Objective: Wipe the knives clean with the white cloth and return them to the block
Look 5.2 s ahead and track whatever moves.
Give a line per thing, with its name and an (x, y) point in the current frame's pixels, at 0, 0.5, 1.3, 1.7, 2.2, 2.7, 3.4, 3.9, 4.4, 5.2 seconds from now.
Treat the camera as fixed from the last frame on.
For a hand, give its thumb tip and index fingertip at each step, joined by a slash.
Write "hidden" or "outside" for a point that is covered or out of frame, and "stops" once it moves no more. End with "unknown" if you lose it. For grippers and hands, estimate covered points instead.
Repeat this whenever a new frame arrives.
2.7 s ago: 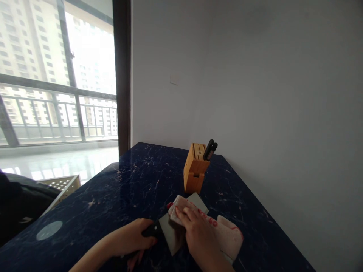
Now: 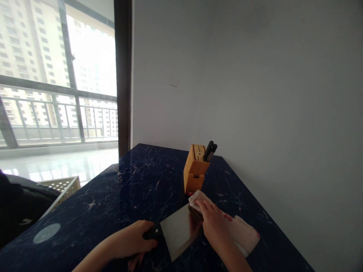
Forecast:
black-handled steel cleaver: (178, 228) (179, 217) (176, 227) (175, 227) (173, 226) (172, 227) (184, 215) (184, 214) (184, 213) (180, 216)
white cloth with red print: (231, 226) (217, 234) (232, 237) (226, 237) (222, 236) (220, 237) (211, 244) (212, 246) (209, 248) (214, 251)
left hand: (154, 244)/(154, 246) (152, 242)/(153, 243) (153, 242)/(155, 243) (153, 242)/(155, 244) (153, 241)/(154, 243) (153, 241)/(154, 243) (153, 242)/(155, 244) (153, 240)/(155, 242) (154, 240)/(157, 239) (157, 239)/(154, 241)
right hand: (206, 216)/(195, 201) (188, 237)/(179, 237) (199, 227)/(192, 226) (187, 231)/(182, 226) (182, 240)/(176, 235) (185, 237)/(179, 226) (173, 237)/(165, 234) (173, 238)/(166, 233) (173, 235)/(165, 226) (177, 244)/(170, 242)

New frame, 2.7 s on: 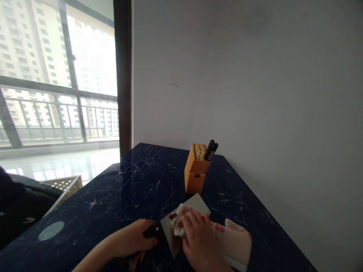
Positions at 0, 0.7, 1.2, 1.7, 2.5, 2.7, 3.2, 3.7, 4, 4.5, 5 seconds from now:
black-handled steel cleaver: (173, 226) (185, 214) (185, 213) (185, 212) (181, 215) (177, 216) (179, 229) (171, 202) (158, 173) (164, 180) (178, 213)
white cloth with red print: (221, 236) (212, 244) (213, 245) (210, 248) (215, 251) (224, 250) (245, 244) (250, 248) stops
left hand: (153, 240)/(155, 242) (154, 241)/(156, 244) (154, 240)/(156, 241) (155, 239)/(158, 238) (157, 238)/(155, 240) (156, 241)/(156, 240) (153, 244)/(154, 242) (146, 204)/(145, 224) (141, 191)/(147, 208) (146, 213)/(144, 213) (157, 236)/(152, 234)
right hand: (186, 236)/(180, 226) (174, 237)/(166, 234) (174, 238)/(167, 233) (174, 234)/(165, 225) (178, 243)/(171, 242) (189, 230)/(181, 227) (216, 210)/(210, 204) (218, 200)/(217, 198) (215, 205)/(212, 202) (216, 204)/(212, 199) (215, 202)/(210, 196)

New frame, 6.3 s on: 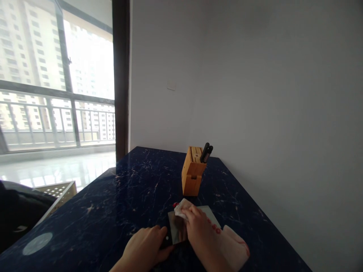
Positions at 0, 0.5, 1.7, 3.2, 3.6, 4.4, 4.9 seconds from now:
black-handled steel cleaver: (180, 227) (178, 225) (181, 222) (194, 210) (192, 210) (185, 212) (186, 210)
white cloth with red print: (221, 237) (225, 244) (235, 230) (211, 234) (210, 233) (216, 243) (216, 243)
right hand: (190, 218)/(181, 213) (193, 222)/(184, 211) (205, 212)/(197, 202) (181, 220)/(170, 212) (179, 224)/(167, 218) (185, 235)/(174, 235) (183, 234)/(174, 230)

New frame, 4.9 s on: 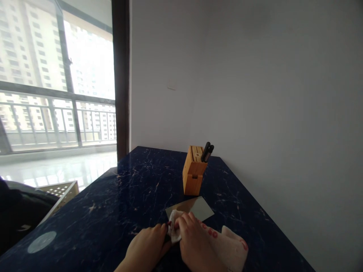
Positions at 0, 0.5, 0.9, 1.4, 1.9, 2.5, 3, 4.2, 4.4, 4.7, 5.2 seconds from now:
black-handled steel cleaver: (187, 209) (188, 207) (192, 207) (182, 217) (168, 194) (146, 188) (149, 202) (150, 210) stops
white cloth with red print: (217, 241) (214, 238) (212, 236) (241, 238) (241, 238) (233, 230) (242, 235) (218, 233) (215, 235) (227, 236) (241, 239)
left hand: (168, 239)/(166, 234) (169, 240)/(167, 233) (170, 240)/(166, 236) (172, 239)/(165, 237) (149, 214)/(139, 228) (162, 213)/(167, 209) (158, 206)/(153, 232) (163, 216)/(160, 230) (162, 215)/(158, 234) (163, 214)/(158, 234) (162, 212)/(157, 232)
right hand: (184, 232)/(175, 228) (182, 233)/(173, 225) (180, 225)/(170, 219) (212, 212)/(203, 206) (213, 209)/(206, 202) (167, 238)/(165, 230) (199, 208)/(200, 209) (188, 219)/(180, 209) (187, 222)/(179, 214) (196, 219)/(189, 213) (207, 214)/(200, 205)

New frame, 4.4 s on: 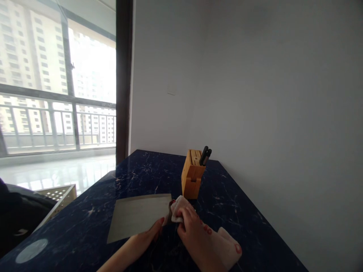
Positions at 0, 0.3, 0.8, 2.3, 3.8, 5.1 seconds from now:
black-handled steel cleaver: (149, 214) (150, 215) (149, 213) (150, 204) (136, 189) (201, 142)
white cloth with red print: (213, 237) (225, 239) (239, 243) (239, 245) (223, 235) (207, 231)
left hand: (162, 218)/(157, 237) (162, 218)/(157, 238) (161, 216)/(157, 236) (152, 208)/(150, 199) (139, 197)/(136, 189) (157, 213)/(169, 201)
right hand: (186, 225)/(178, 218) (195, 223)/(188, 217) (206, 218)/(199, 209) (208, 214)/(201, 210) (193, 224)/(188, 219) (212, 113)/(212, 119)

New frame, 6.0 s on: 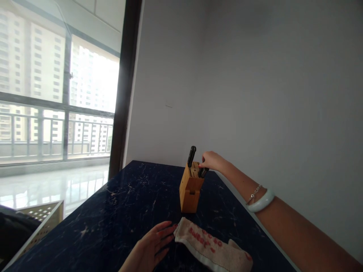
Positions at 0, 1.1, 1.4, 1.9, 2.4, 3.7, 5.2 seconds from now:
white cloth with red print: (210, 246) (210, 246) (218, 248) (231, 255) (219, 258) stops
small black-handled knife: (202, 171) (156, 227) (163, 220) (168, 242) (166, 247) stops
left hand: (161, 229)/(170, 221) (165, 232)/(169, 238) (160, 233)/(160, 243) (160, 244)/(158, 260) (165, 249)/(160, 267) (164, 250)/(161, 266) (167, 247)/(162, 267)
right hand: (201, 167)/(204, 164) (175, 251)/(164, 240) (190, 240)/(186, 227) (200, 232)/(195, 222) (182, 244)/(176, 244) (183, 245)/(176, 245) (184, 248)/(177, 242)

